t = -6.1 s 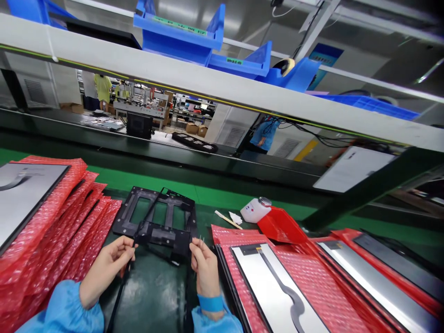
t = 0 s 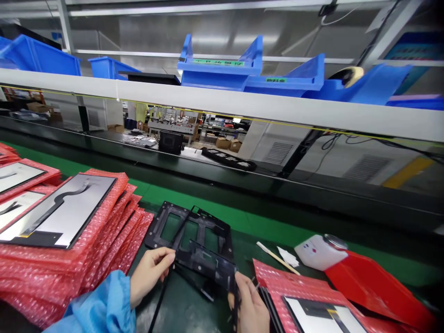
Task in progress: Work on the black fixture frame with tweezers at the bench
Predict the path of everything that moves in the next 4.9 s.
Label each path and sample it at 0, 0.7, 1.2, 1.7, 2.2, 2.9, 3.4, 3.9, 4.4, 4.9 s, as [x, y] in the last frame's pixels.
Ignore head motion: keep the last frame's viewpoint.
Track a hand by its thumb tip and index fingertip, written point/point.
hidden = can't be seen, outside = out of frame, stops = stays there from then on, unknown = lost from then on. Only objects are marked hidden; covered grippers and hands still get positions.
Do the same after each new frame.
thin black plastic frame: [196, 296] [194, 304] [195, 305] [198, 308] [198, 309] [199, 310] [198, 309] [198, 308] [199, 304] [213, 277]
thin light-colored tweezers: [255, 290] [243, 294] [243, 295] [248, 297] [249, 298] [248, 297] [247, 294] [244, 292] [248, 293] [262, 270]
left hand: [176, 254]/[178, 259] [174, 253]/[177, 262] [176, 257]/[180, 255] [179, 264]/[181, 260] [179, 268]/[182, 259] [180, 269]/[183, 259] [178, 267]/[181, 257] [178, 265]/[180, 254] [181, 267]/[187, 262] [178, 272]/[182, 255]
right hand: [235, 273]/[234, 274] [233, 270]/[230, 274] [233, 269]/[232, 275] [239, 271]/[238, 283] [240, 268]/[241, 280] [240, 270]/[242, 281] [237, 268]/[240, 276] [235, 268]/[237, 278] [240, 267]/[241, 279] [255, 251]/[251, 260]

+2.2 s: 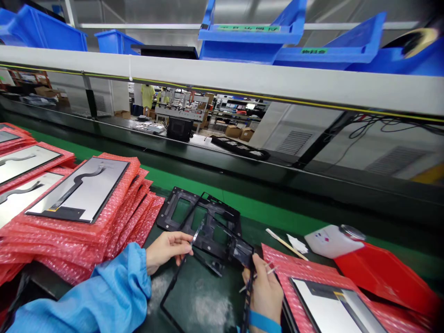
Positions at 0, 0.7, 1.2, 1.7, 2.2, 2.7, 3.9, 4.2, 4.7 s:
thin black plastic frame: [210, 282] [211, 283] [210, 282] [210, 281] [211, 278] [225, 256] [220, 244] [217, 246] [217, 252]
thin light-colored tweezers: [259, 277] [258, 276] [257, 273] [255, 271] [259, 273] [274, 253] [190, 245] [189, 244] hidden
right hand: [252, 250]/[251, 261] [252, 252]/[253, 262] [249, 250]/[250, 258] [247, 250]/[248, 259] [252, 250]/[251, 260] [268, 236]/[263, 244] [196, 252]/[189, 249] [198, 251]/[190, 248] [185, 254]/[186, 253]

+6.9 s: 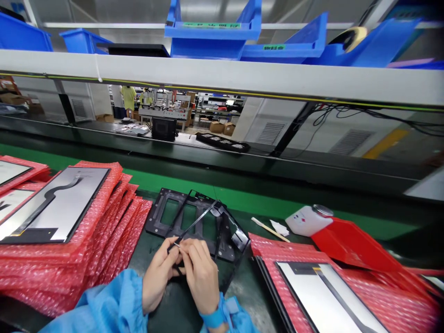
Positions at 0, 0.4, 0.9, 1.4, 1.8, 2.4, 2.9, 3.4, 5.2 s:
thin black plastic frame: [211, 245] [211, 245] [212, 246] [210, 246] [211, 246] [211, 247] [210, 247] [211, 246] [201, 239]

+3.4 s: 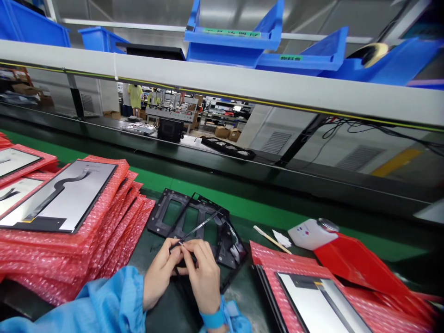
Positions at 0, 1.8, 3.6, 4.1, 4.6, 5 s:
thin black plastic frame: [213, 250] [203, 241] hidden [208, 254] [211, 257] [212, 253]

